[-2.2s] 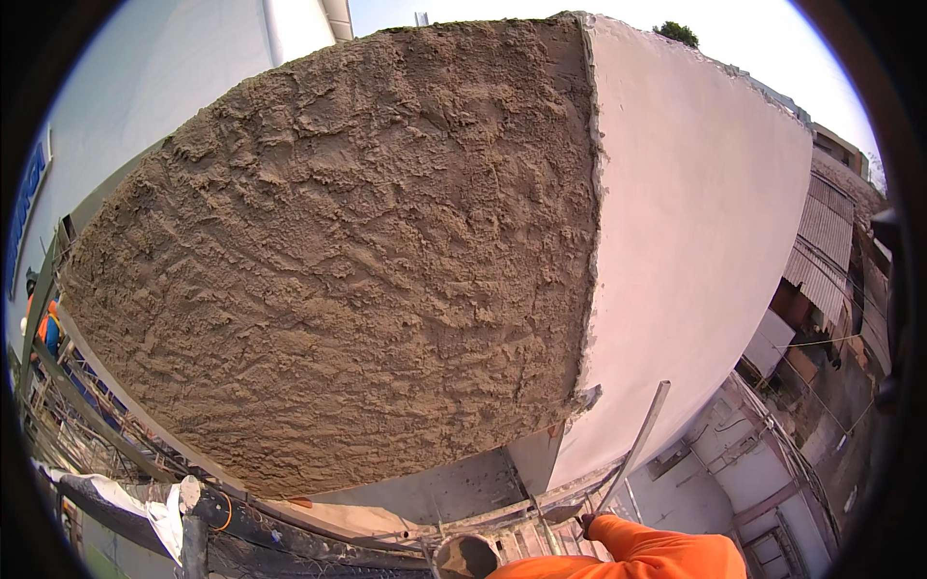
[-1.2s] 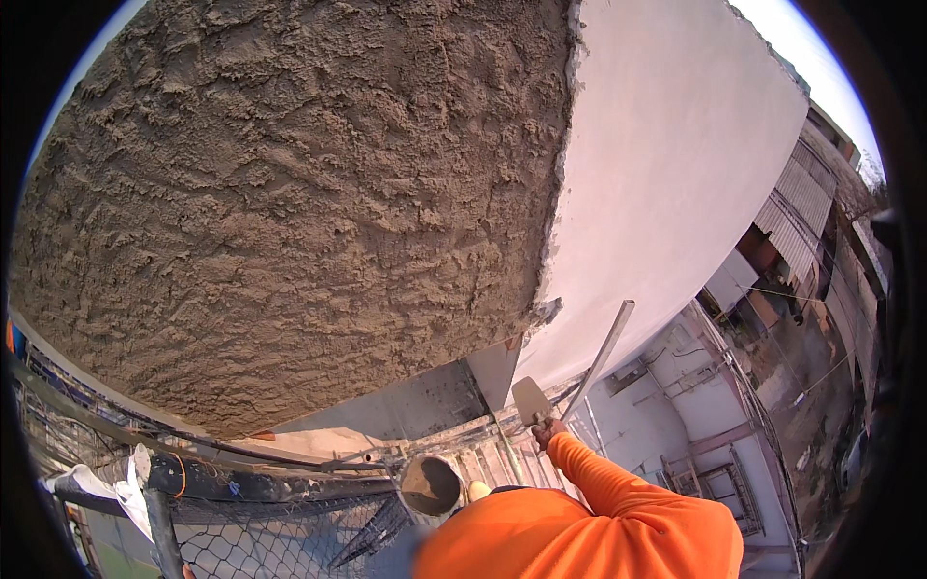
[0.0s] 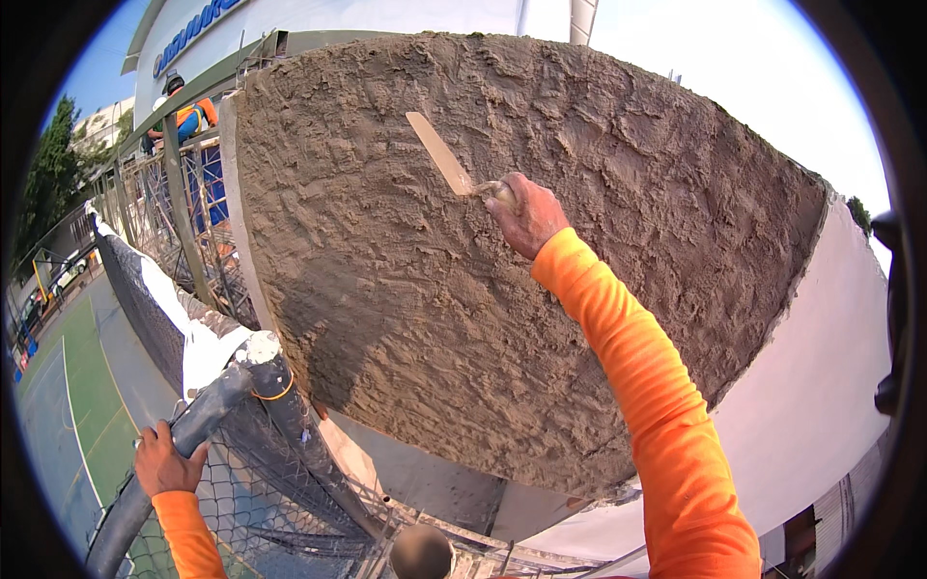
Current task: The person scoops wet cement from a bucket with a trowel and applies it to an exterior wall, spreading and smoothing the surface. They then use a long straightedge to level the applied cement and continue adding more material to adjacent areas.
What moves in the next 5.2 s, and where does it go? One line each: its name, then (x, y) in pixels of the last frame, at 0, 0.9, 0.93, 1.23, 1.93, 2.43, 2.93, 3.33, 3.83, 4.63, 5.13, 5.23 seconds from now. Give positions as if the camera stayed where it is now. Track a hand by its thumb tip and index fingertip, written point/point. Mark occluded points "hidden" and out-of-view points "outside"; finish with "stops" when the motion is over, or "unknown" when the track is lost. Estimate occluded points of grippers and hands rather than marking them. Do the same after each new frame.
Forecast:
steel trowel with wooden handle: (452, 168) (561, 140) (569, 142) (635, 165) (753, 251) (798, 176) (582, 463) (464, 564) (443, 568) (398, 558) stops
left hand: (198, 452)/(163, 432) (193, 450)/(161, 430) (194, 449)/(161, 429) (189, 445)/(157, 426) (182, 438)/(151, 416) (184, 439)/(152, 415) (195, 445)/(159, 426) (202, 452)/(167, 433) (203, 447)/(164, 421) (188, 431)/(159, 399) (372, 540)/(353, 516) (369, 549)/(350, 528)
right hand: (496, 206)/(509, 192) (598, 175)/(609, 166) (609, 178)/(619, 170) (678, 207)/(685, 198) (783, 286)/(789, 274) (797, 210)/(777, 202) (595, 490)/(595, 492) (476, 578)/(482, 572) outside/(450, 571) outside (641, 567)/(646, 561) (661, 551)/(669, 541)

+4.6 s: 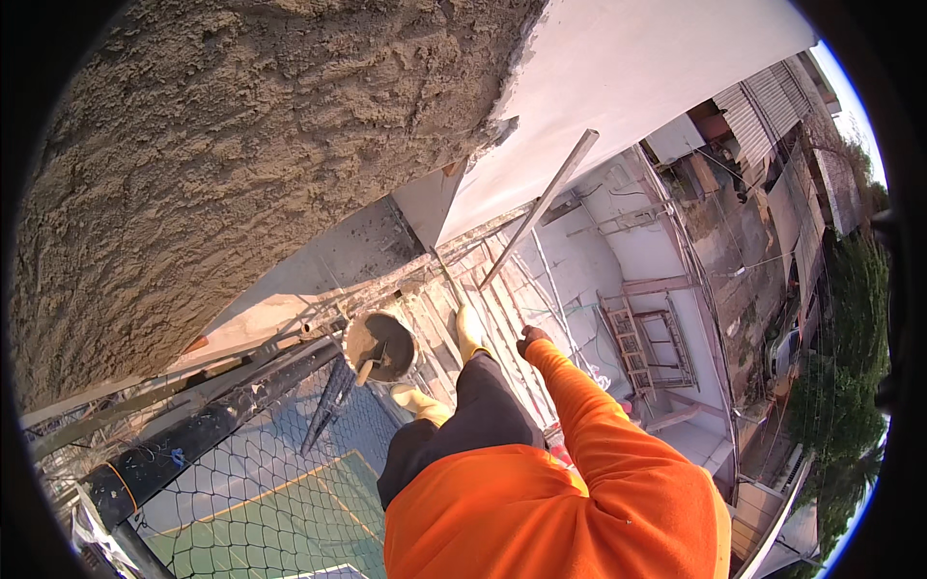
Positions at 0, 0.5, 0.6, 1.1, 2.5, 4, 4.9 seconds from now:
long reddish metal straightedge: (537, 211) (537, 211) (537, 211) (547, 194) (488, 315) (402, 313) (355, 269)
left hand: outside (324, 417)/(292, 416) (335, 419)/(306, 420) (331, 484)/(307, 493) (535, 306)/(523, 279) (333, 338)/(333, 317) (244, 307)/(251, 309)
right hand: (519, 343)/(523, 334) (580, 199)/(580, 189) (588, 171)/(588, 157) (604, 144)/(593, 125) (554, 309)/(553, 291) (563, 241)/(548, 237) (583, 133)/(571, 132)

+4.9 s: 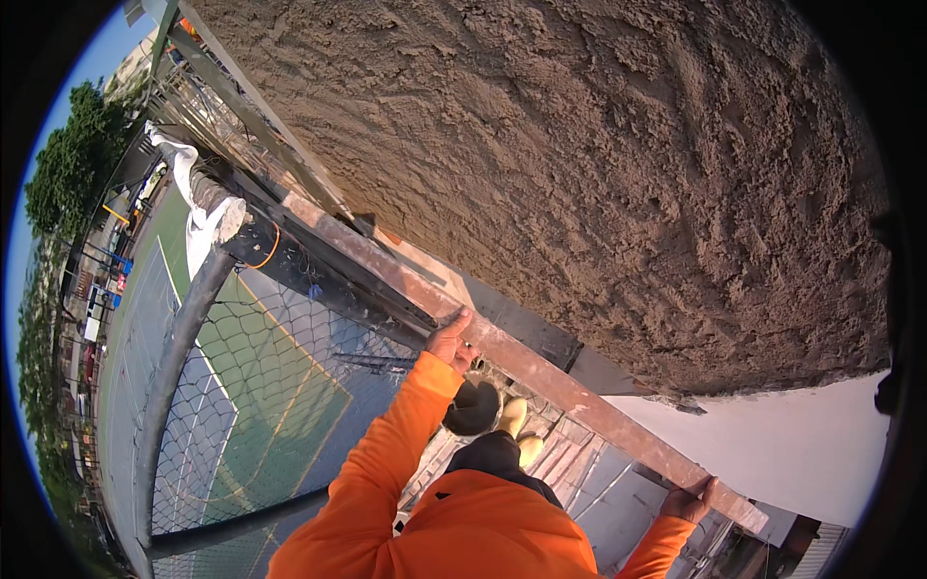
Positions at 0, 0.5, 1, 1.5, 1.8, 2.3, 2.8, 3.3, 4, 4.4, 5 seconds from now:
long reddish metal straightedge: (529, 369) (527, 284) (549, 285) (592, 315) (564, 297) (520, 272) (513, 254) (515, 210) (518, 175) (508, 118) (539, 91)
left hand: (465, 309)/(464, 312) (432, 219)/(429, 223) (433, 214)/(431, 219) (424, 214)/(428, 214) (427, 215)/(428, 218) (442, 217)/(439, 226) (439, 200)/(437, 205) (407, 154)/(410, 159) (391, 122)/(395, 124) (363, 69)/(369, 69) (354, 52)/(354, 51)
right hand: (711, 478)/(709, 468) (697, 384)/(690, 381) (691, 371)/(686, 370) (684, 366)/(676, 368) (686, 369)/(679, 371) (694, 373)/(686, 372) (709, 372)/(700, 369) (757, 364)/(747, 354) (792, 361)/(783, 347) (808, 366)/(803, 346) (839, 347)/(832, 328)

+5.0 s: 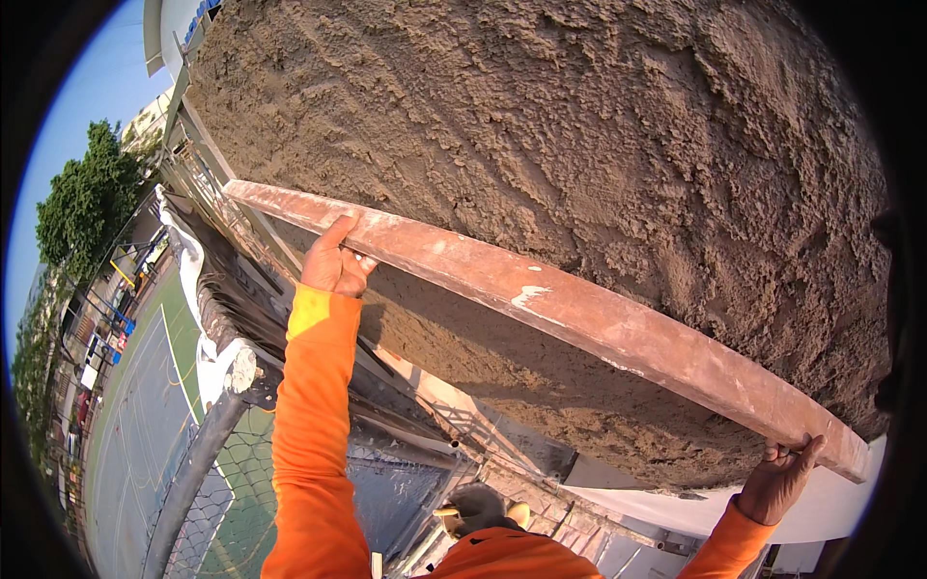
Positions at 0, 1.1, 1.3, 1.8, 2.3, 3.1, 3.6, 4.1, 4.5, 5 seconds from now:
long reddish metal straightedge: (529, 289) (574, 454) (535, 479) (669, 217) (755, 526) outside outside (623, 561) (636, 534) (638, 530)
left hand: (350, 213)/(350, 207) (356, 319)/(374, 307) (367, 391)/(408, 373) (650, 578)/(666, 545) outside (529, 571)/(550, 553) (423, 540)/(424, 523) (446, 547)/(445, 531) (453, 549)/(451, 534) (437, 551)/(434, 537)
right hand: (818, 447)/(813, 430) (696, 513)/(691, 511) (656, 542)/(652, 537) outside/(803, 524) outside outside outside (638, 562)/(650, 553) (652, 530)/(668, 522) (659, 518)/(672, 515)

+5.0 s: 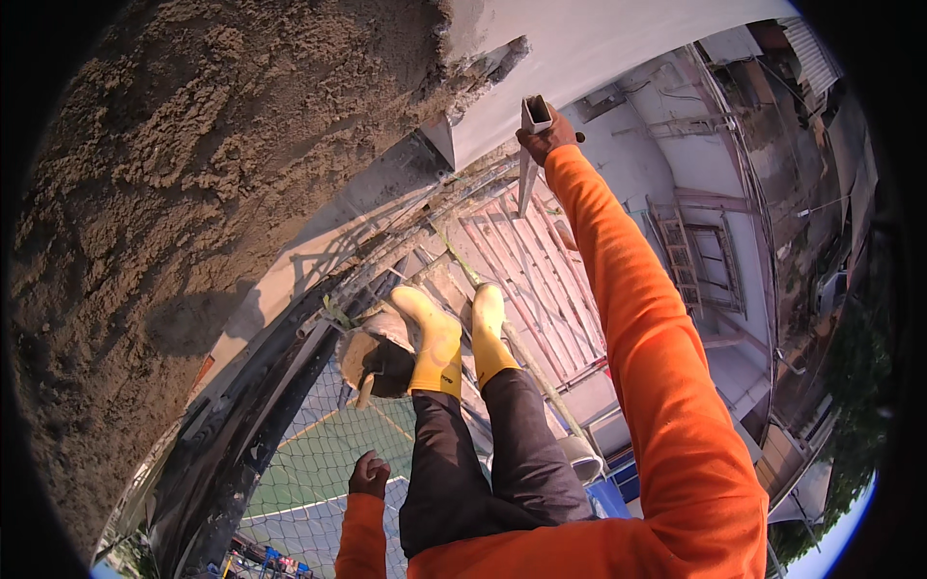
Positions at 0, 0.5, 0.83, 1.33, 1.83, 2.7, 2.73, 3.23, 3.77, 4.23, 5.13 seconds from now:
steel trowel with wooden handle: (368, 382) (368, 382) (368, 382) (368, 382) (368, 382) (375, 371) (378, 366) (397, 361) (391, 364) (384, 357) (414, 417)
long reddish metal straightedge: (529, 156) (546, 139) (575, 135) (598, 131) (587, 138) stops
pale bucket of wet cement: (378, 359) (378, 359) (378, 359) (378, 359) (378, 359) (378, 359) (378, 359) (374, 364) (371, 367) (383, 365) (356, 467)
left hand: (386, 467)/(372, 453) (384, 470)/(371, 458) (386, 472)/(374, 461) (381, 466)/(369, 456) (384, 459)/(371, 447) (425, 419)/(420, 414) (428, 414)/(423, 407) (406, 398)/(403, 393) (419, 394)/(416, 390) (423, 367)/(429, 361) (399, 472)/(394, 473)
right hand: (514, 135)/(527, 110) (552, 120)/(553, 98) (598, 88)/(614, 71) (641, 64)/(661, 68) (601, 166)/(619, 143) (370, 380)/(381, 365) (368, 377)/(380, 361) (407, 375)/(409, 361) (411, 370)/(412, 359) (415, 372)/(410, 357) (441, 431)/(447, 414)

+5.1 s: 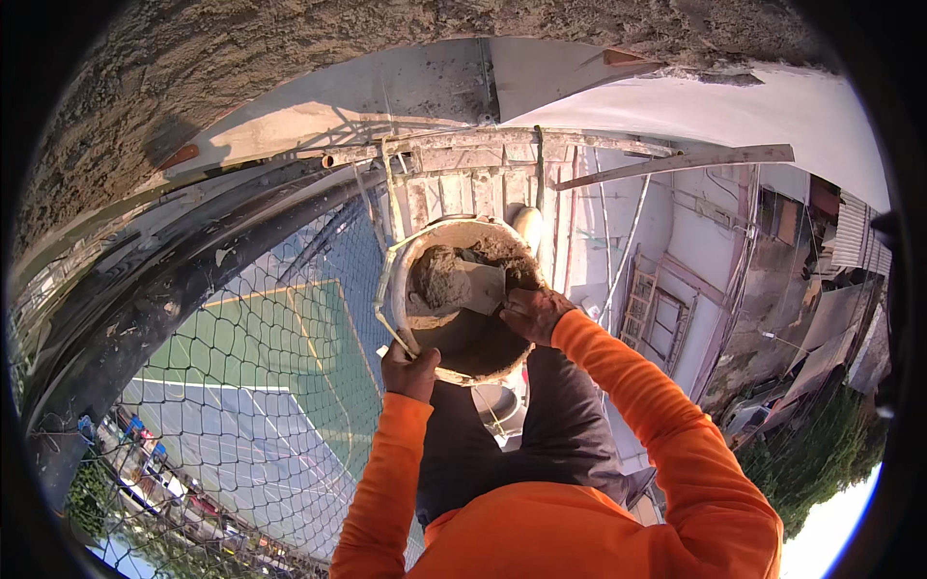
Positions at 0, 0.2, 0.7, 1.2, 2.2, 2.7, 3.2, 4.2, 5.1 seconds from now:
steel trowel with wooden handle: (481, 289) (528, 318) (585, 299) (703, 253) (502, 244) (555, 248) (697, 236) (521, 238) (528, 27)
pale bucket of wet cement: (466, 300) (529, 334) (602, 249) (496, 191) (560, 239) (567, 213) (488, 187) (558, 228) (402, 194)
left hand: (433, 350)/(423, 351) (453, 371)/(440, 365) (487, 286)/(475, 244) (398, 215)/(386, 174) (436, 252)/(447, 218) (479, 213)/(479, 180) (382, 200)/(386, 172) (443, 232)/(450, 211) (308, 219)/(304, 195)
right hand: (508, 317)/(514, 303) (552, 358)/(557, 335) (578, 347)/(578, 325) (633, 285)/(636, 271) (483, 281)/(489, 271) (533, 309)/(535, 307) (654, 200)/(649, 211) (503, 291)/(508, 284) (466, 42)/(483, 61)

